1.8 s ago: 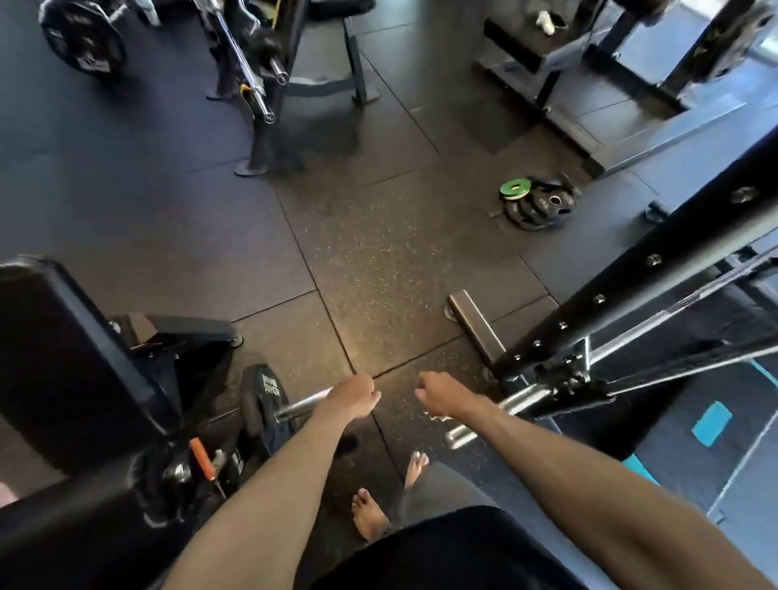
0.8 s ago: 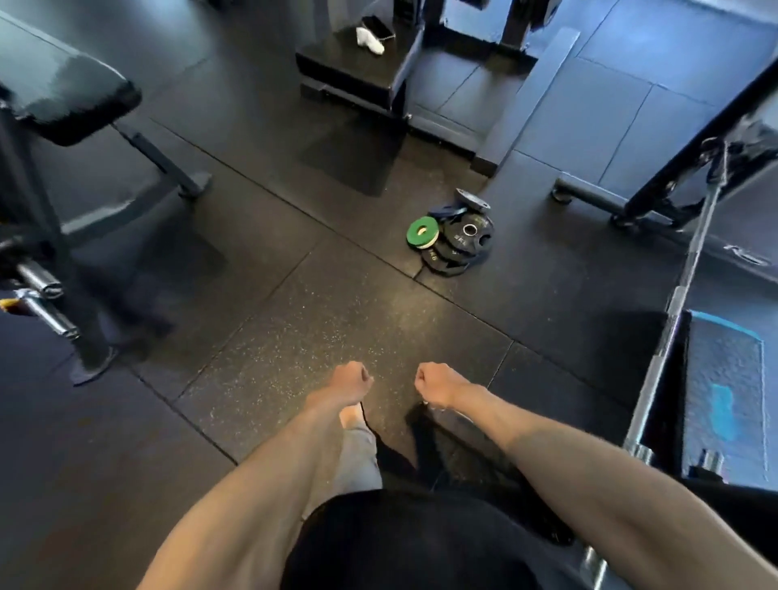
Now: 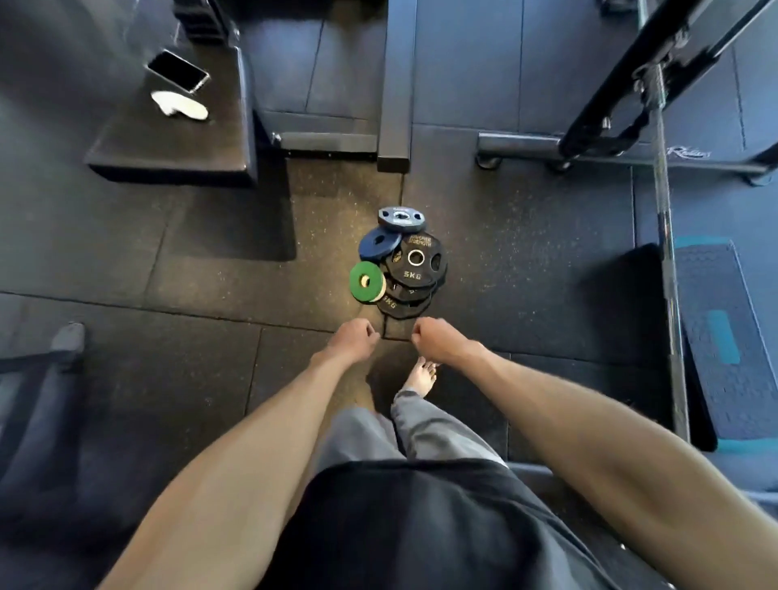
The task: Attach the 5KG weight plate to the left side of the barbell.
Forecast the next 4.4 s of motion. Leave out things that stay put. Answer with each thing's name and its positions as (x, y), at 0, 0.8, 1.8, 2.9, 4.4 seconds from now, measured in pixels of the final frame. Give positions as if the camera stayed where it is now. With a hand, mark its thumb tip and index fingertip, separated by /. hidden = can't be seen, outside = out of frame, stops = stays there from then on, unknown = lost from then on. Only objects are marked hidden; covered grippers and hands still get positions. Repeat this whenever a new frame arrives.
black 5KG weight plate: (416, 258) (416, 258) (416, 257) (487, 127) outside
left hand: (376, 333)/(374, 341) (385, 246)/(385, 255) (392, 258)/(390, 274) (455, 110)/(438, 143) outside
right hand: (418, 335)/(419, 341) (423, 258)/(423, 270) (439, 232)/(437, 246) (542, 92)/(525, 129) outside

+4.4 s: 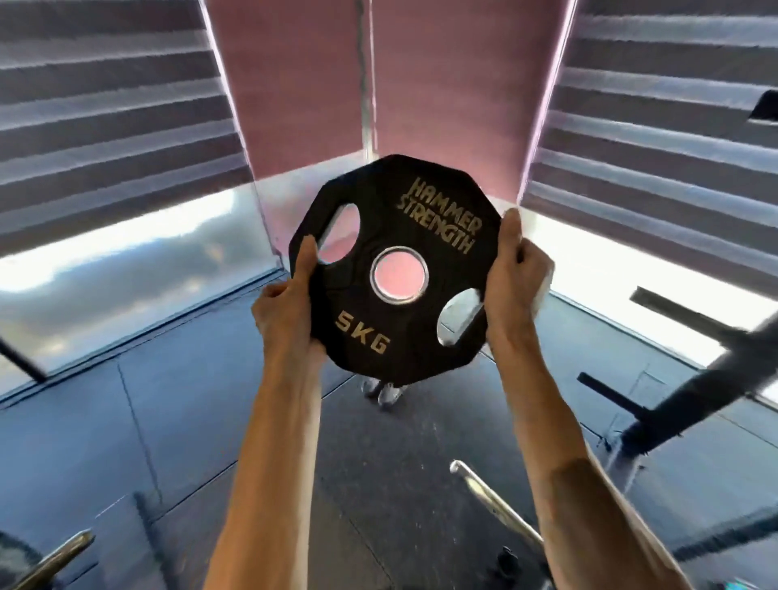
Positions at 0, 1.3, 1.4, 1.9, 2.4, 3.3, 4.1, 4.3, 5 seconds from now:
black 5KG weight plate: (399, 273) (645, 110) (663, 102) (693, 59) (729, 69) outside hidden hidden hidden
left hand: (312, 238)/(312, 281) (631, 88)/(627, 121) (654, 85)/(650, 119) (742, 63)/(741, 97) outside outside (523, 385)/(520, 377) (459, 412)/(465, 416) outside
right hand: (509, 213)/(483, 261) (757, 106)/(718, 128) (775, 97)/(741, 125) outside/(752, 98) outside outside (491, 393)/(476, 393) (438, 413)/(421, 418) outside

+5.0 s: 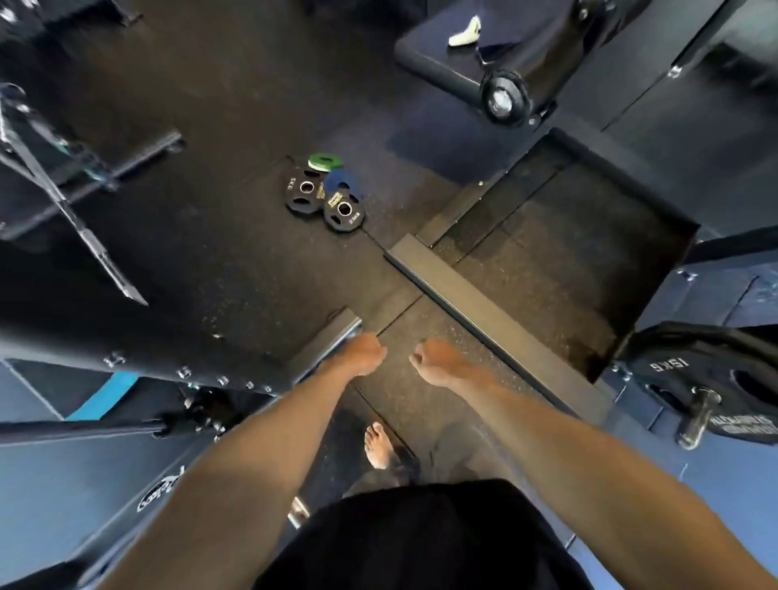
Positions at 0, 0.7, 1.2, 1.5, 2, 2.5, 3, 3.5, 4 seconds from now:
black 5KG weight plate: (306, 189) (306, 189) (306, 189) (306, 189) (306, 189) (307, 190) (315, 203) (307, 183) (261, 139)
left hand: (378, 351)/(368, 363) (363, 199)/(360, 212) (328, 152)/(334, 166) (310, 128)/(313, 142) (306, 132)/(311, 148) (299, 195)/(301, 204) (304, 210)/(303, 220) (293, 183)/(287, 188) (233, 131)/(233, 144)
right hand: (414, 355)/(425, 371) (391, 204)/(398, 216) (360, 145)/(367, 152) (333, 116)/(340, 124) (314, 109)/(320, 116) (311, 166)/(309, 166) (311, 173)/(300, 169) (307, 159)/(305, 153) (262, 102)/(258, 98)

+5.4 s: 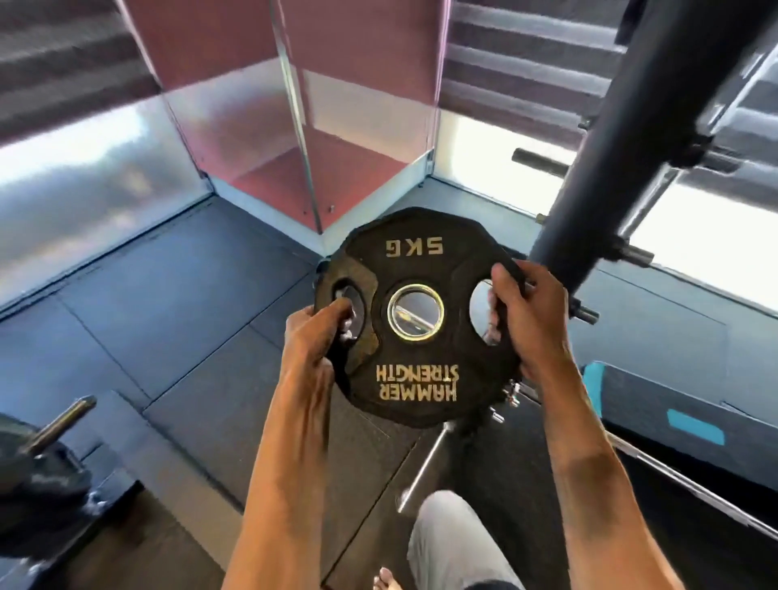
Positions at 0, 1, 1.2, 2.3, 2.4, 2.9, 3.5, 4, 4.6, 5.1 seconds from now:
black 5KG weight plate: (416, 313) (359, 64) (384, 38) (585, 13) (594, 11) (605, 7) (649, 25) (694, 25) (700, 15) (706, 17)
left hand: (354, 309)/(352, 311) (314, 50)/(312, 52) (342, 32)/(335, 26) outside outside outside outside outside/(671, 4) outside/(644, 22) (495, 168)/(487, 166)
right hand: (495, 265)/(495, 268) (396, 12)/(399, 23) outside outside outside outside outside outside outside (481, 163)/(475, 172)

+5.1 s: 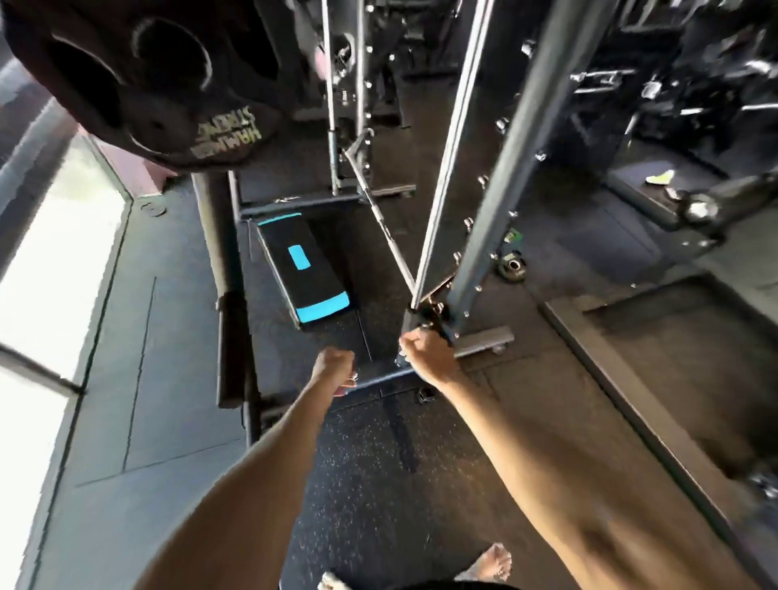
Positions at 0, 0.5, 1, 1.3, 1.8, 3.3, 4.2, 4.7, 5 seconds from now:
black 5KG weight plate: hidden (484, 238) (484, 238) (484, 238) (484, 238) (484, 238) (484, 239) (494, 233) (497, 219)
left hand: (349, 357)/(356, 368) (550, 413)/(546, 424) (593, 363)/(581, 366) (601, 312)/(588, 316) (583, 239)/(576, 245) (491, 223)/(488, 228) (472, 237)/(462, 233) (486, 228)/(479, 227) (491, 214)/(481, 216)
right hand: (398, 342)/(401, 355) (577, 431)/(580, 447) (639, 391)/(647, 404) (640, 327)/(641, 338) (615, 247)/(618, 256) (508, 224)/(508, 229) (487, 239)/(491, 246) (495, 235)/(500, 241) (499, 221)/(505, 228)

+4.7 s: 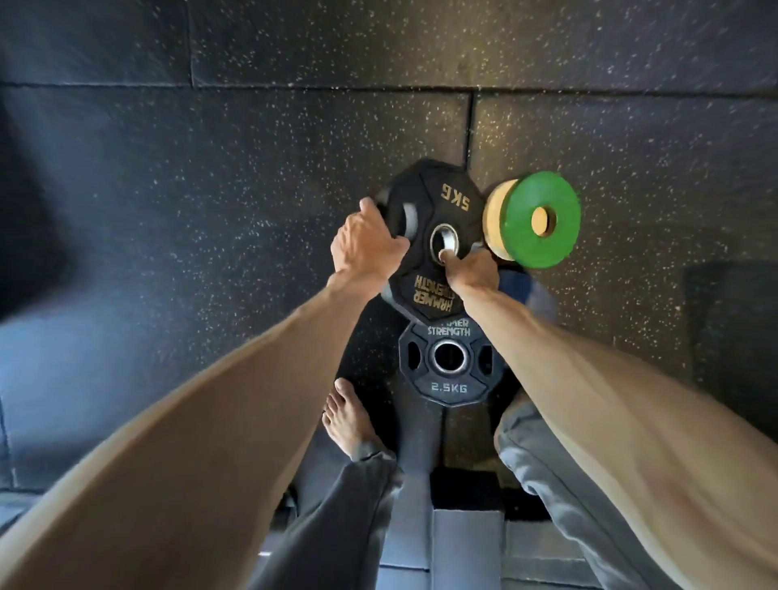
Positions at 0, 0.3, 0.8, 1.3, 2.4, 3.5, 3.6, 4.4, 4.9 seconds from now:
black 5KG weight plate: (440, 243) (389, 290) outside hidden hidden hidden hidden hidden hidden
left hand: (394, 237)/(372, 217) (324, 295)/(280, 274) unknown
right hand: (445, 248)/(462, 265) (404, 295)/(434, 308) outside unknown

